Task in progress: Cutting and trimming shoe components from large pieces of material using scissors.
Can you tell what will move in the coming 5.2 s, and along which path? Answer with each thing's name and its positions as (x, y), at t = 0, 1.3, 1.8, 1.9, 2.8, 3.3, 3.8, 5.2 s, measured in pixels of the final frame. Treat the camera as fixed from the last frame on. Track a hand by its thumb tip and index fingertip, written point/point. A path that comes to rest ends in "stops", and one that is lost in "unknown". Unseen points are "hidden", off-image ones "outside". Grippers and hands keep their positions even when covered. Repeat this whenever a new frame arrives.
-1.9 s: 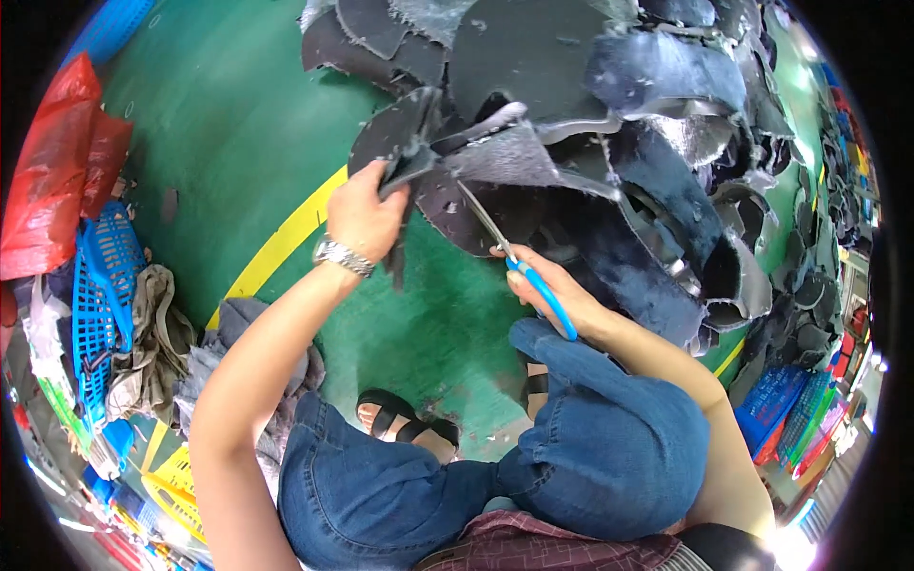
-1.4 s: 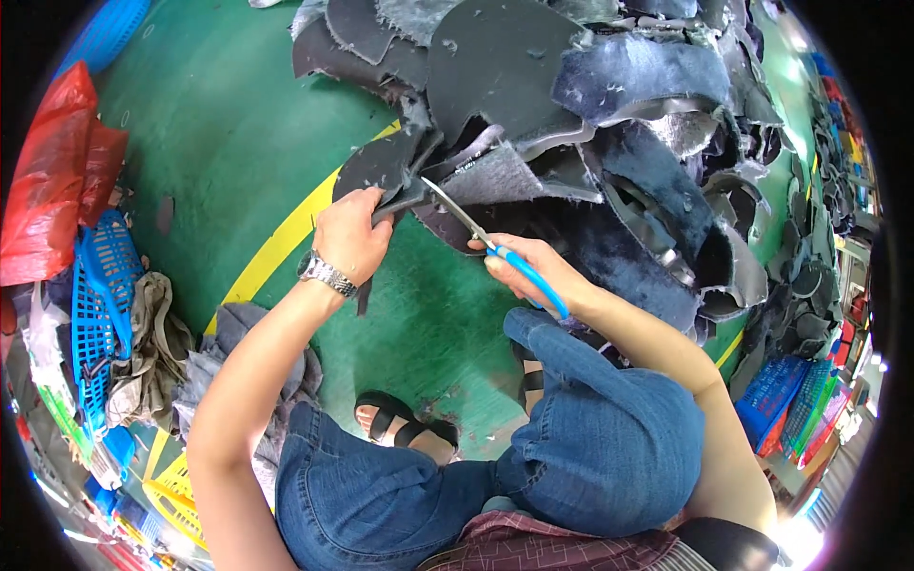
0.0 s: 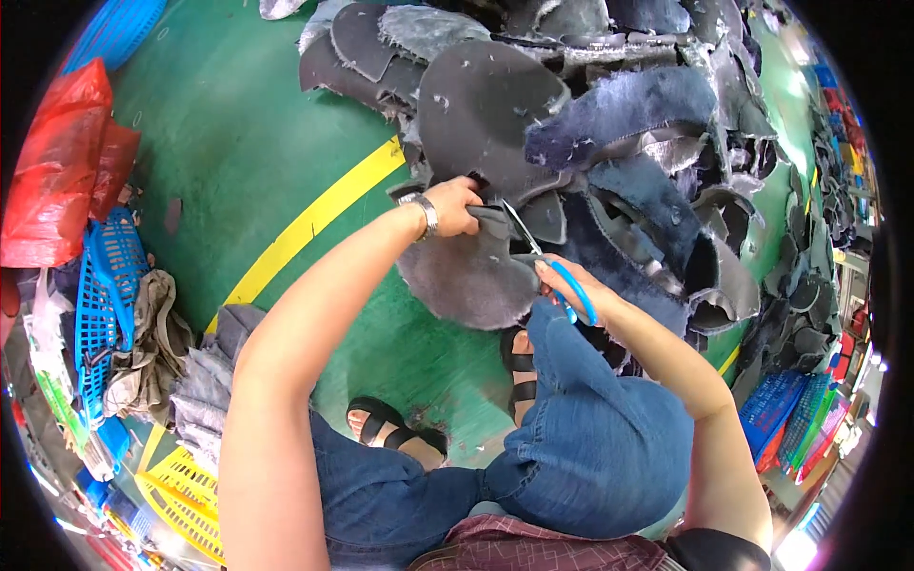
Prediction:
blue-handled scissors: (544, 261) (545, 279) (523, 268) (513, 268) (483, 273) (493, 203) hidden hidden
large rounded grey fur-lined piece: (488, 114) (394, 163) (389, 157) (386, 155) (414, 302) (248, 408) hidden hidden
stack of grey furry pieces: (211, 383) (211, 383) (211, 383) (211, 383) (211, 383) (211, 383) (228, 406) (65, 398)
left hand: (471, 233)/(475, 215) (380, 219)/(382, 186) (477, 221)/(442, 169) (461, 209)/(432, 165) (439, 264)/(428, 230) (204, 435)/(191, 375) (238, 420)/(215, 427) unknown
right hand: (536, 264)/(532, 277) (544, 269)/(534, 280) (520, 275)/(494, 272) (515, 276)/(490, 269) (498, 304)/(493, 251) (515, 213)/(501, 176) (333, 295)/(358, 287) (129, 313)/(139, 306)

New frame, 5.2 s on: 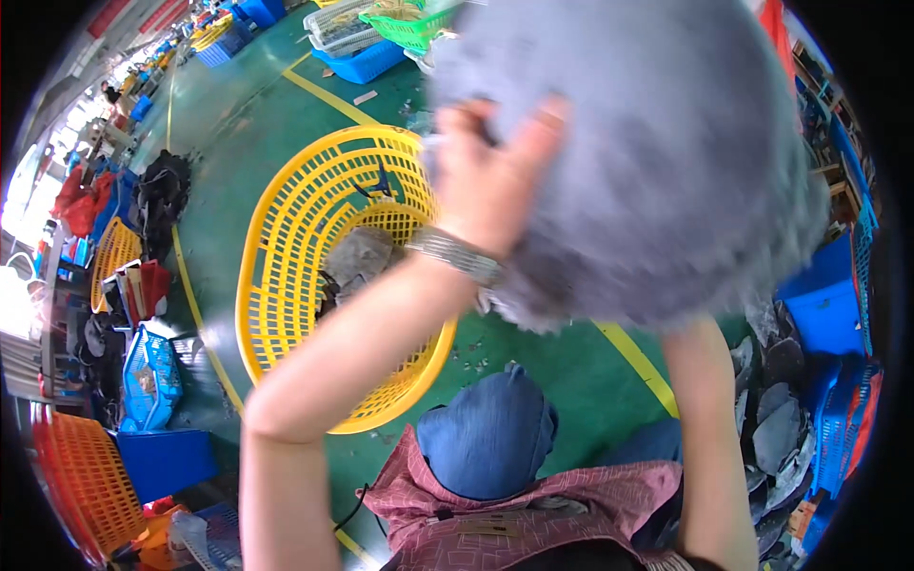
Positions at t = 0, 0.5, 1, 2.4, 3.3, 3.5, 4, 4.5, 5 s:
blue-handled scissors: hidden hidden hidden hidden hidden hidden (638, 484) (631, 476) (714, 523)
stack of grey furry pieces: (628, 157) (358, 316) (365, 280) stops
stack of dark cut pieces: hidden (513, 265) (502, 277) (525, 314) hidden hidden hidden hidden hidden
long navy furry strip: (681, 476) (681, 476) (681, 476) (681, 476) (681, 476) (681, 476) (681, 476) (681, 491) (753, 450)
left hand: (554, 113)/(492, 112) (314, 327)/(293, 311) (456, 374)/(450, 330) (496, 294)/(517, 296) (348, 190)/(355, 174) (406, 156)/(411, 143) (666, 318)/(677, 312) (673, 476)/(679, 470) (767, 434)/(762, 424)
right hand: (632, 238)/(619, 233) (418, 218)/(427, 203) (518, 317)/(547, 299) (543, 306)/(547, 297) (616, 331)/(619, 312) (717, 483)/(724, 481) (631, 494)/(634, 492) (633, 482)/(635, 481) (712, 516)/(705, 517)

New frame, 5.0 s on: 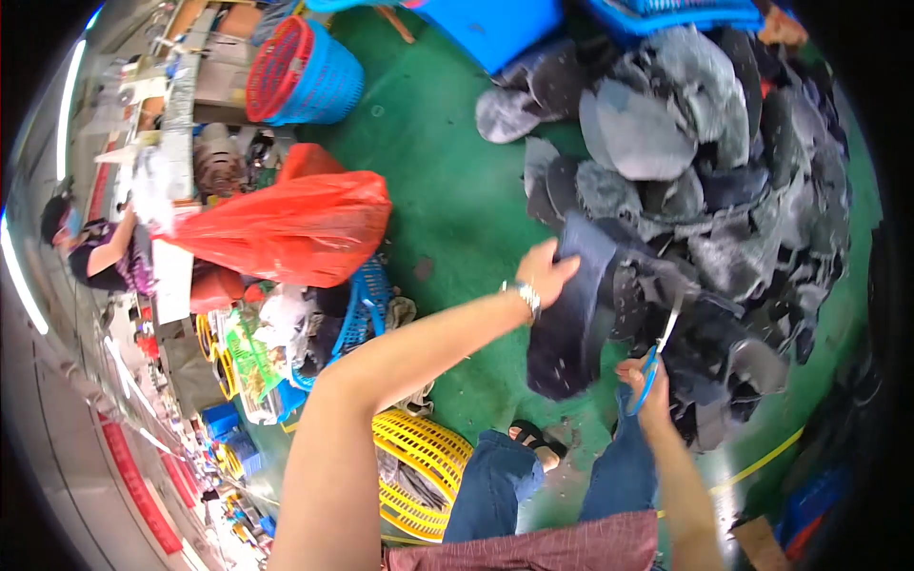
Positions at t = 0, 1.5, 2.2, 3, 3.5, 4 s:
red plastic basket: (280, 69) (287, 74) (250, 44) (310, 111) (398, 197) (400, 273)
left hand: (575, 259)/(564, 257) (303, 103)/(299, 101) (222, 17)/(220, 26) (376, 166)/(381, 165) (435, 318)/(443, 313) (428, 376)/(432, 370)
right hand: (629, 371)/(635, 366) (723, 174)/(732, 187) (626, 70)/(625, 86) (769, 395)/(754, 400) (721, 502)/(724, 490) (723, 492)/(731, 487)

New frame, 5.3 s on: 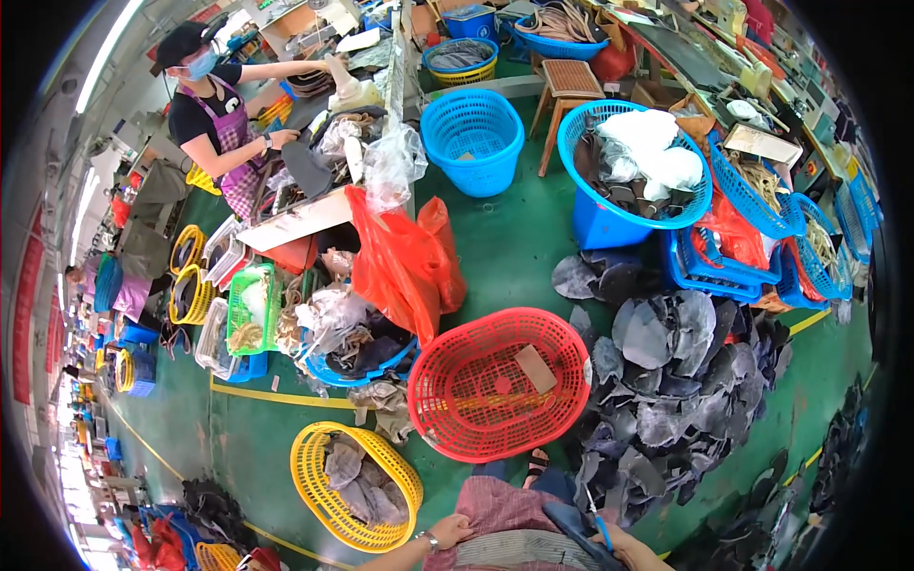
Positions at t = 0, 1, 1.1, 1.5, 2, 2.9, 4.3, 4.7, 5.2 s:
blue-handled scissors: (600, 524) (658, 546) (662, 551) (640, 559) (675, 520) (638, 441) (625, 456) (551, 466) (523, 452)
red plastic basket: (498, 384) (498, 384) (498, 384) (498, 384) (498, 384) (521, 360) (523, 380) stops
long navy furry strip: (574, 531) (629, 551) (631, 553) (637, 531) (643, 505) (627, 431) (502, 430) (503, 441) (490, 445)
left hand: (472, 527)/(464, 528) outside outside outside (469, 520)/(459, 510) (533, 384)/(517, 370) (499, 434)/(494, 431) (504, 436)/(498, 434) (491, 445)/(489, 442)
right hand: (585, 543)/(587, 529) (646, 565)/(650, 553) (652, 570)/(650, 556) outside/(633, 561) (662, 511)/(669, 502) (629, 440)/(632, 440) (629, 461)/(631, 452) (546, 470)/(551, 474) (523, 453)/(520, 467)

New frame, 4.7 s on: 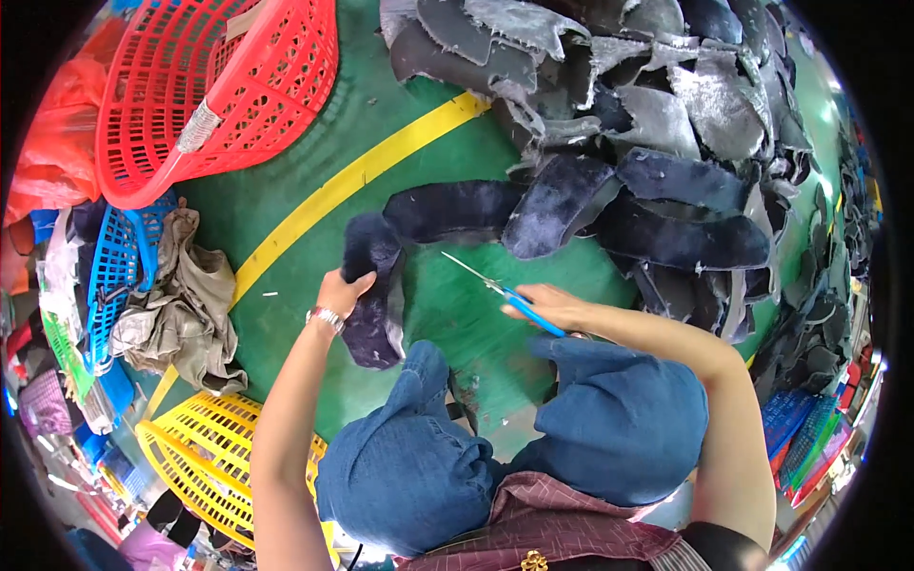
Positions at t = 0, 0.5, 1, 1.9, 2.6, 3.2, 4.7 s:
blue-handled scissors: (507, 295) (423, 294) (613, 230) (483, 311) (570, 318) (559, 317) (658, 296)
long navy furry strip: (374, 290) (347, 316) (410, 270) (366, 316) (472, 246) (447, 263) (510, 277)
left hand: (366, 280)/(357, 280) (346, 316)/(344, 310) (464, 248)/(462, 225) (367, 310)/(364, 303) (514, 214)/(502, 183) (438, 281)/(440, 244) (485, 279)/(490, 256)
right hand: (498, 315)/(516, 313) (421, 299)/(439, 328) (589, 242)/(603, 244) (476, 317)/(491, 332) (575, 338)/(581, 333) (558, 325)/(549, 340) (644, 296)/(655, 306)

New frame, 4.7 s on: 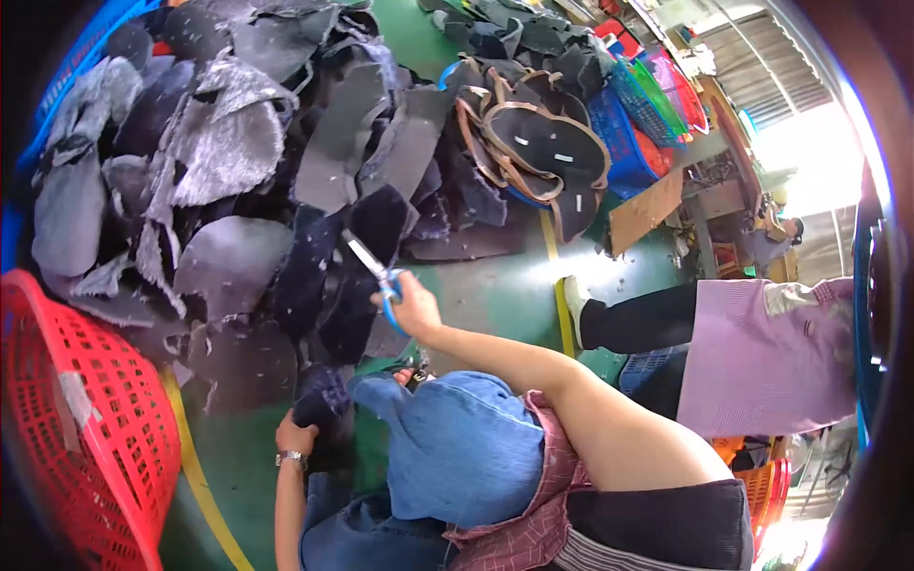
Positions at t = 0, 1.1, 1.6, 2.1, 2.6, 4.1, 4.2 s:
blue-handled scissors: (384, 280) (234, 104) (324, 338) (236, 227) (176, 80) (352, 385) (341, 419)
long navy furry strip: (321, 403) (284, 519) (297, 502) (267, 516) outside (269, 488) (272, 515)
left hand: (312, 428)/(297, 411) (301, 525)/(292, 516) (314, 475)/(292, 464) (279, 489)/(257, 473) outside (300, 479)/(274, 462) (286, 511)/(259, 502)
right hand: (375, 299)/(395, 285) (217, 93)/(222, 63) (332, 346)/(322, 318) (261, 279)/(243, 255) (203, 83)/(192, 60) (350, 402)/(376, 392) (343, 431)/(365, 425)

